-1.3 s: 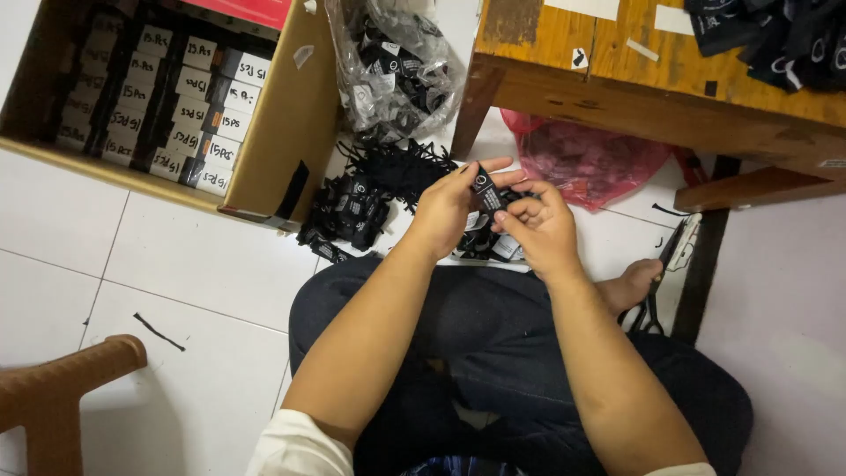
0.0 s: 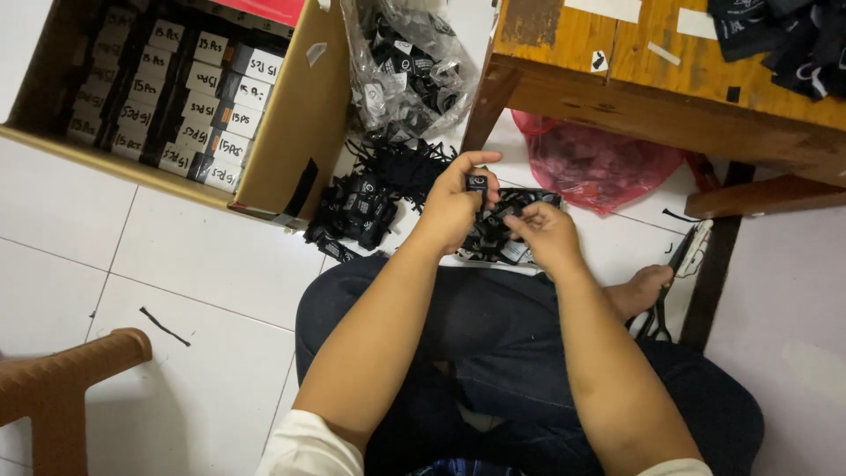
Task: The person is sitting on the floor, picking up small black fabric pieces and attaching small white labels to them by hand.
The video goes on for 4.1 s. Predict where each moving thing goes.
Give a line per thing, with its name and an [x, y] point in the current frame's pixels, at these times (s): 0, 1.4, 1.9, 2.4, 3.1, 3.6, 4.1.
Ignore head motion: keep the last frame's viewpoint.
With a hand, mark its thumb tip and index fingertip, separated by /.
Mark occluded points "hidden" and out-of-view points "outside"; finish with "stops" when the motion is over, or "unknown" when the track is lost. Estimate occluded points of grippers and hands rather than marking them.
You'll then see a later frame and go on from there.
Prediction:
stack of black fabric labels: [476, 185] [505, 217] [515, 232] [515, 243] [532, 234] [537, 230] [540, 230]
left hand: [476, 203]/[497, 156] [511, 205]/[521, 188] [513, 225]/[506, 218] [513, 225]/[515, 221] [524, 238]/[525, 216] [533, 259]/[527, 221] [529, 254]/[534, 219]
right hand: [510, 221]/[523, 216] [525, 233]/[525, 222] [520, 250]/[525, 229] [516, 249]/[516, 236] [540, 236]/[545, 220] [548, 228]/[548, 221] [555, 225]/[556, 220]

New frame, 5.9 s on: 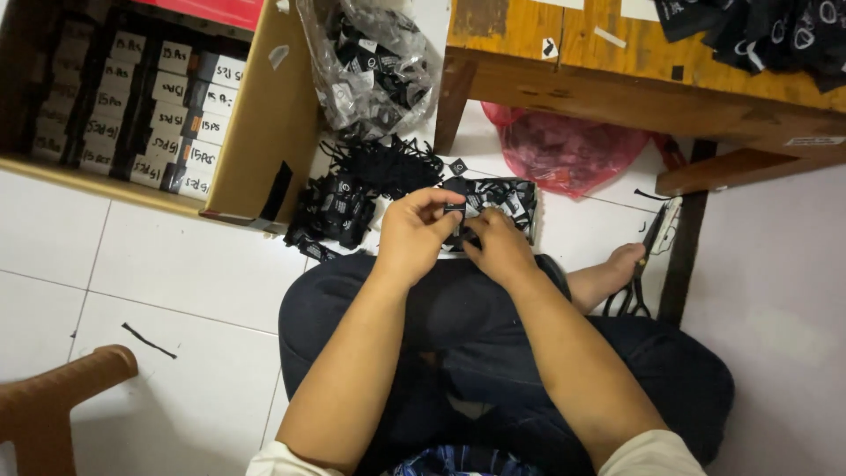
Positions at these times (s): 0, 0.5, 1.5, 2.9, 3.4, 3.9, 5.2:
stack of black fabric labels: [453, 216] [457, 220] [461, 210] [476, 215] [481, 215] [478, 221] [458, 205]
left hand: [457, 218]/[462, 199] [458, 224]/[463, 207] [453, 215]/[458, 194] [464, 231]/[478, 189] [472, 227]/[477, 216] [476, 234]/[480, 220] [459, 215]/[461, 191]
right hand: [464, 246]/[467, 227] [471, 240]/[473, 236] [489, 221]/[502, 198] [480, 224]/[485, 207] [474, 234]/[484, 198] [469, 250]/[478, 198] [475, 243]/[470, 229]

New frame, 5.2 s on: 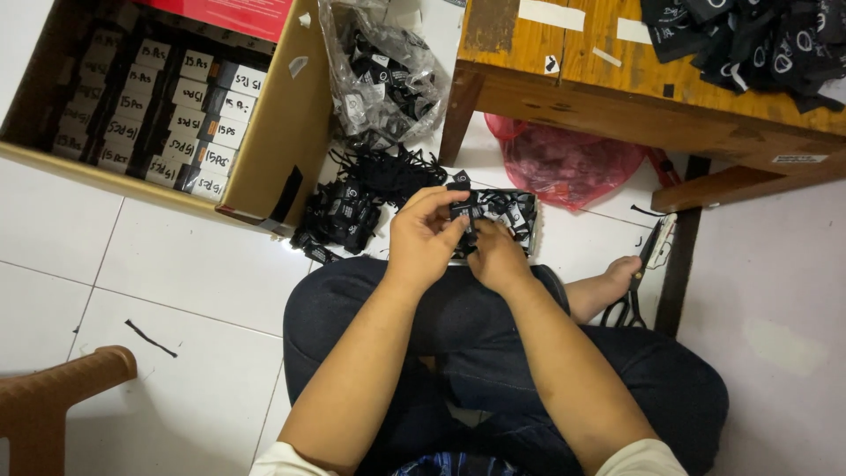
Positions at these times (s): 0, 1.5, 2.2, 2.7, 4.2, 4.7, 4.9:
stack of black fabric labels: [464, 212] [459, 203] [476, 228] [489, 228] [489, 221] [486, 226] [472, 228]
black printed fabric label: hidden [503, 215] [493, 232] hidden hidden hidden hidden
left hand: [464, 222]/[467, 198] [461, 222]/[440, 170] [472, 242]/[481, 220] [483, 246]/[480, 224] [478, 244]/[488, 206] [482, 242]/[487, 231] [467, 236]/[475, 216]
right hand: [476, 252]/[471, 239] [503, 217]/[507, 202] [495, 246]/[518, 170] [501, 236]/[541, 162] [486, 226]/[504, 193] [488, 218]/[502, 194] [497, 218]/[505, 215]

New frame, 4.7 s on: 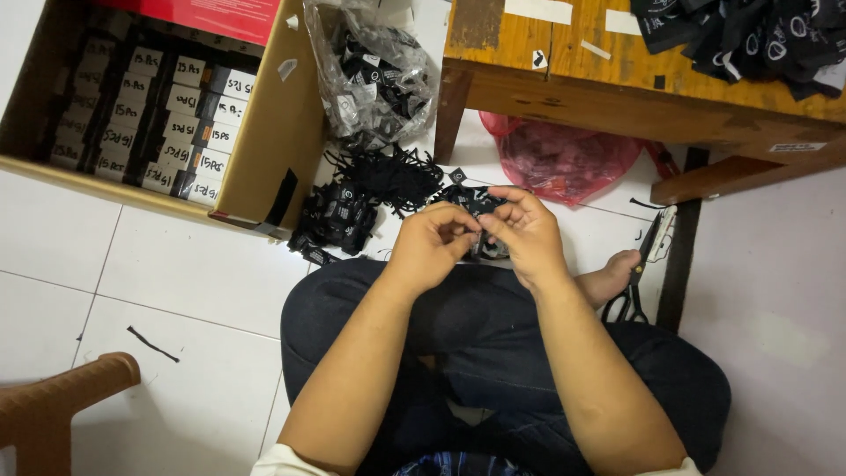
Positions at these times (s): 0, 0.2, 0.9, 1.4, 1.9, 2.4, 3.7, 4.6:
stack of black fabric labels: [477, 225] [463, 227] [448, 215] [463, 219] [477, 224] [478, 219] [457, 219] [455, 217]
left hand: [474, 241]/[478, 229] [459, 235]/[466, 215] [447, 228]/[457, 199] [458, 241]/[471, 207] [472, 248]/[481, 207] [473, 250]/[476, 200] [456, 226]/[459, 199] [453, 225]/[458, 200]
right hand: [480, 217]/[493, 192] [491, 216]/[499, 212] [494, 238]/[498, 232] [492, 239]/[500, 190] [478, 232]/[495, 190] [478, 230]/[495, 189] [457, 256]/[467, 249] [471, 246]/[474, 241]

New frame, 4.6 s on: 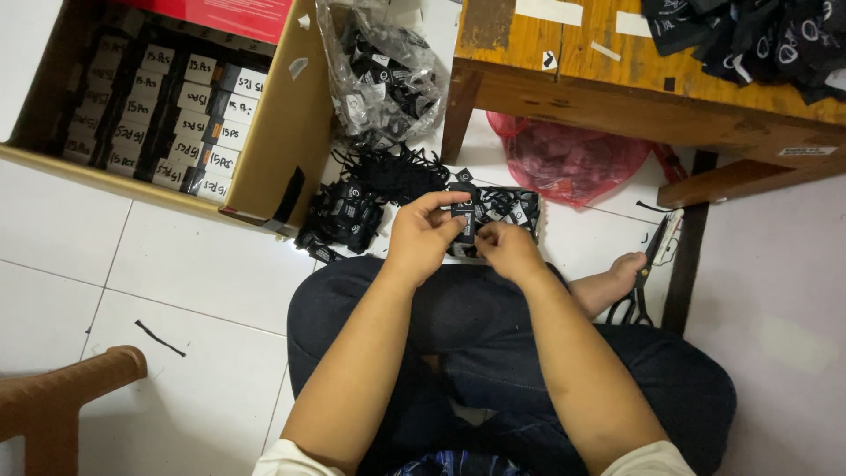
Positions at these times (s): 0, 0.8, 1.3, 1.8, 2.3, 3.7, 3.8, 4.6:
black printed fabric label: hidden [485, 228] [496, 215] [487, 210] [500, 231] hidden hidden hidden
left hand: [461, 224]/[466, 199] [454, 223]/[458, 201] [453, 223]/[458, 200] [453, 223]/[457, 200] [463, 225]/[470, 200] [470, 234]/[477, 199] [470, 234]/[475, 199] [467, 232]/[480, 216]
right hand: [478, 246]/[480, 241] [490, 231]/[494, 225] [500, 213]/[500, 203] [496, 224]/[501, 207] [497, 239]/[496, 230] [489, 224]/[491, 226] [489, 223]/[489, 220] [480, 233]/[484, 209]

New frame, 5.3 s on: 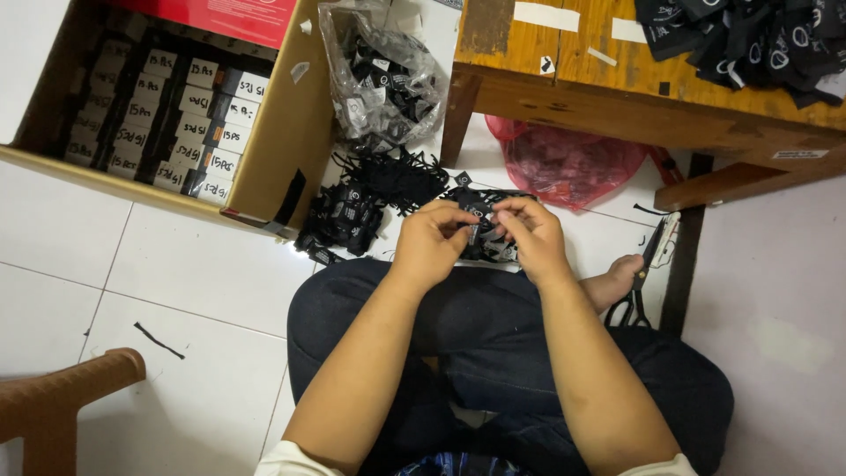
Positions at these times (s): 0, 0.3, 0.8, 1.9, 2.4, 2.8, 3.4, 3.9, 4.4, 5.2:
stack of black fabric labels: [473, 229] [475, 229] [463, 220] [453, 211] [458, 212] [467, 214] [477, 213] [473, 221] [465, 214] [461, 214]
left hand: [466, 234]/[474, 221] [468, 237]/[478, 227] [459, 225]/[467, 211] [454, 222]/[457, 197] [457, 227]/[460, 200] [469, 234]/[469, 198] [472, 228]/[470, 202] [464, 226]/[472, 213] [468, 230]/[470, 206] [463, 228]/[465, 206]
right hand: [500, 216]/[497, 206] [484, 224]/[493, 217] [494, 228]/[492, 213] [489, 225]/[489, 223] [488, 226]/[498, 201] [482, 232]/[494, 193] [478, 236]/[486, 191] [493, 214]/[498, 187] [468, 247]/[477, 234] [482, 245]/[477, 224]

